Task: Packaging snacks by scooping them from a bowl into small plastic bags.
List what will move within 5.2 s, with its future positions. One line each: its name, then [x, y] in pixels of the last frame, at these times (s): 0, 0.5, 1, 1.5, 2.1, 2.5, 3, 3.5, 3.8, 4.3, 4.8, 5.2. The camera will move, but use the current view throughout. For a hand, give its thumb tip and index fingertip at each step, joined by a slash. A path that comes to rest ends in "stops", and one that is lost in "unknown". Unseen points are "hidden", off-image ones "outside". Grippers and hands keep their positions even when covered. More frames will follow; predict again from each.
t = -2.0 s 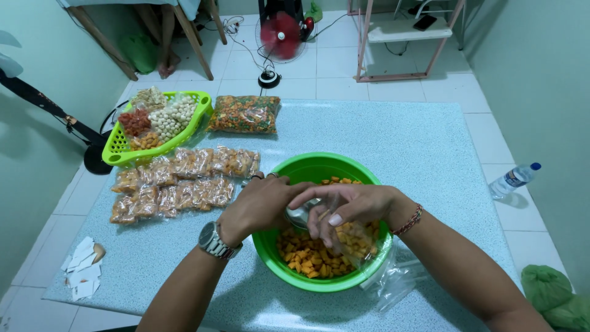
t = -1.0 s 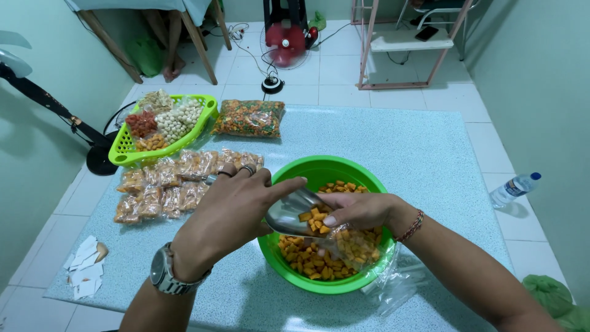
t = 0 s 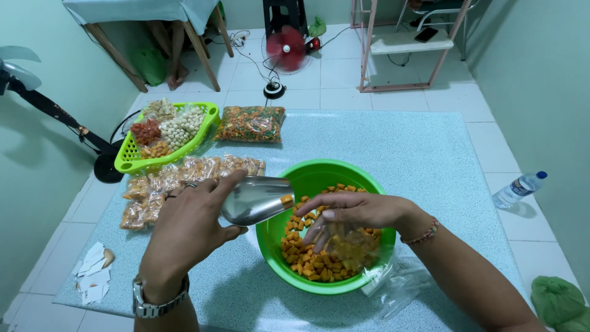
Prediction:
metal scoop: [254, 200] [309, 209] [303, 209] stops
small clear plastic bag: [354, 245] [353, 194] [342, 197] [310, 214] [315, 236] [312, 240] [305, 248] [297, 250] stops
left hand: [246, 232]/[246, 172] [302, 233]/[294, 197] [332, 239]/[325, 181] [314, 235]/[311, 241] [320, 246]/[306, 222] [315, 239]/[311, 211] [310, 247]/[312, 218] [304, 245]/[306, 234] [304, 246]/[307, 241] [299, 241]/[300, 238] [298, 242]/[299, 239] [300, 246]/[302, 237]
right hand: [326, 216]/[295, 217] [373, 150]/[339, 131] [371, 131]/[348, 108] [367, 179]/[354, 157] [412, 211]/[391, 189] [425, 224]/[401, 200] [409, 233]/[385, 211] [398, 235]/[375, 215] [394, 237]/[371, 218] [380, 241]/[360, 222] [365, 255]/[342, 236] [357, 262]/[337, 242]

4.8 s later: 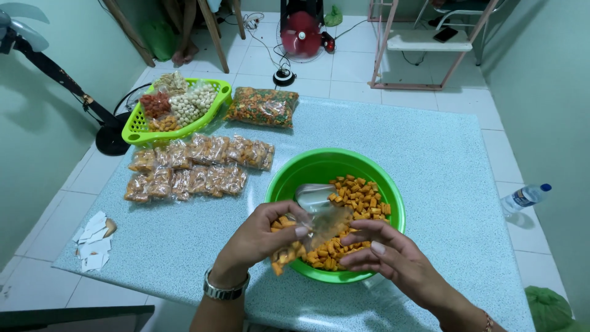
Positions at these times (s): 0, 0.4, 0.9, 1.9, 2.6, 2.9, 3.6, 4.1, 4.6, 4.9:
small clear plastic bag: [300, 236] [303, 233] [326, 221] [316, 206] [318, 206] [323, 210] [319, 210] [334, 235] [336, 232] [332, 222]
left hand: [307, 228]/[308, 224] [310, 231]/[311, 223] [323, 233]/[335, 215] [321, 223]/[320, 211] [315, 215]/[320, 204] [310, 212]/[318, 203] [317, 220]/[317, 197] [304, 222]/[320, 226] [326, 234]/[328, 222] [321, 239]/[329, 207]
right hand: [373, 246]/[351, 226] [364, 252]/[344, 231] [335, 256]/[327, 221] [330, 226]/[325, 217] [329, 223]/[325, 206] [331, 225]/[326, 205] [332, 217]/[325, 197] [350, 207]/[338, 209] [338, 222]/[330, 212] [338, 234]/[331, 197]

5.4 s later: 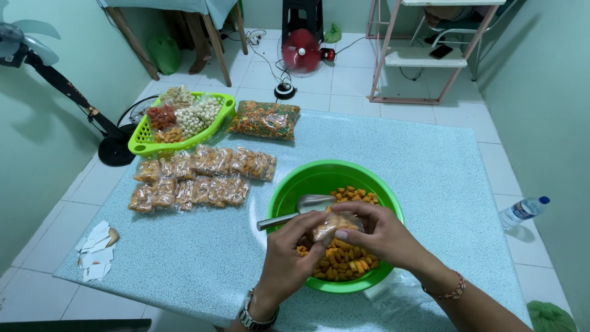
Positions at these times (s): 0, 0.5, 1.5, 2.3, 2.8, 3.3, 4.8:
small clear plastic bag: [335, 227] [334, 224] [239, 173] [249, 193] stops
stack of empty clear plastic bags: [393, 296] [393, 296] [393, 296] [393, 296] [393, 296] [414, 266] [395, 181]
left hand: [328, 241]/[327, 214] [323, 232]/[325, 217] [238, 192]/[233, 176] [251, 212]/[257, 196] [252, 208]/[256, 193] [252, 208]/[254, 192] [256, 207]/[259, 195]
right hand: [338, 232]/[330, 212] [339, 240]/[336, 215] [343, 233]/[333, 221] [428, 198]/[444, 164] [408, 275]/[397, 239] [416, 272]/[413, 244] [395, 182]/[396, 168]

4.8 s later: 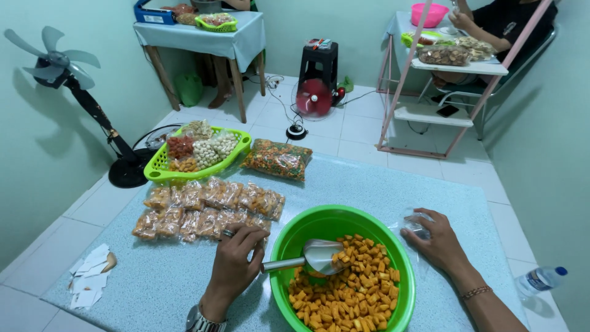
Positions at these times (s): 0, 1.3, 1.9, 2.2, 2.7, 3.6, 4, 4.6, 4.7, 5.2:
small clear plastic bag: hidden hidden hidden hidden hidden hidden [420, 235] [426, 238] [428, 238] [422, 254]
stack of empty clear plastic bags: [408, 235] [411, 231] [416, 231] [416, 233] [421, 230] [418, 231] [419, 219] [416, 216] [416, 216] hidden
left hand: [263, 247]/[268, 234] [261, 246]/[266, 233] [261, 244]/[266, 233] [261, 244]/[266, 234] [262, 244]/[266, 233] [259, 245]/[263, 234] [247, 238]/[249, 228] [244, 235]/[246, 226] [244, 236]/[245, 227] [315, 237]/[317, 208]
right hand: [405, 235]/[407, 221] [414, 232]/[411, 219] [427, 218]/[419, 221] [424, 218]/[420, 211] [431, 215]/[426, 208] [419, 222]/[418, 221] [428, 223]/[439, 198] [435, 221]/[432, 209] [440, 217]/[437, 206] [417, 212]/[425, 199]

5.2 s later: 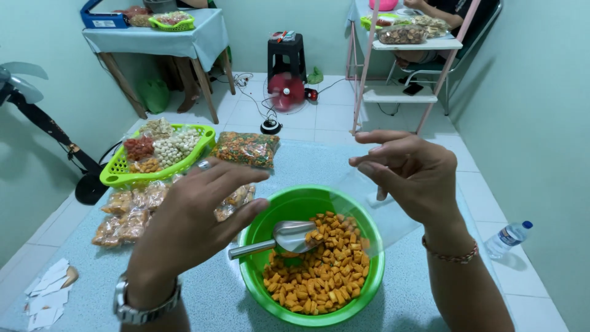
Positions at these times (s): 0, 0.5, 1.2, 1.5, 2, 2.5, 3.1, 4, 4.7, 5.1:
small clear plastic bag: [373, 210] [314, 217] [323, 214] [322, 219] [328, 226] [321, 227] [322, 230] [343, 250] [352, 250] [347, 242]
left hand: [265, 208]/[264, 180] [309, 198]/[305, 187] [312, 201]/[329, 182] [322, 199]/[330, 179] [311, 208]/[325, 178] [295, 200]/[312, 200] [297, 202]/[314, 197] [314, 239]/[318, 242] [316, 273]/[339, 269] [325, 271]/[342, 258]
right hand: [365, 169]/[371, 155] [328, 202]/[334, 186] [339, 194]/[352, 174] [336, 199]/[347, 177] [331, 199]/[342, 176] [338, 183]/[346, 194] [338, 185]/[352, 193] [325, 225]/[323, 229] [327, 218]/[322, 215] [328, 214]/[322, 212]

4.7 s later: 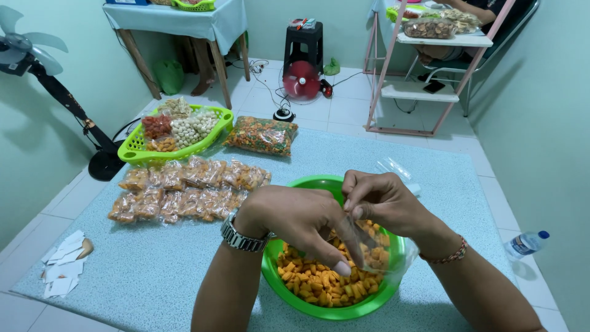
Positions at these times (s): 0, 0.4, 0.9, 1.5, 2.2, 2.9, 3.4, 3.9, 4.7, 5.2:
metal scoop: [311, 233] [311, 233] [311, 233] [311, 233] [311, 233] [311, 233] [311, 233] [311, 233] [313, 239] [319, 291]
small clear plastic bag: [380, 249] [374, 241] [374, 243] [373, 242] [375, 242] [371, 237] [366, 239] [362, 231] [351, 190] [348, 194]
left hand: [344, 272]/[364, 268] [352, 269]/[365, 256] [354, 274]/[394, 249] [352, 270]/[355, 255] [344, 255]/[346, 248] [334, 246]/[355, 223] [343, 215]/[348, 209] [336, 193]/[342, 184] [282, 237]/[285, 226] [278, 303]/[268, 295]
right hand: [354, 213]/[348, 210] [355, 209]/[348, 207] [349, 203]/[334, 190] [354, 232]/[312, 196] [359, 237]/[318, 192] [360, 226]/[318, 186] [343, 234]/[317, 196] [338, 236]/[316, 175] [352, 155]/[351, 143] [346, 161]/[348, 144]

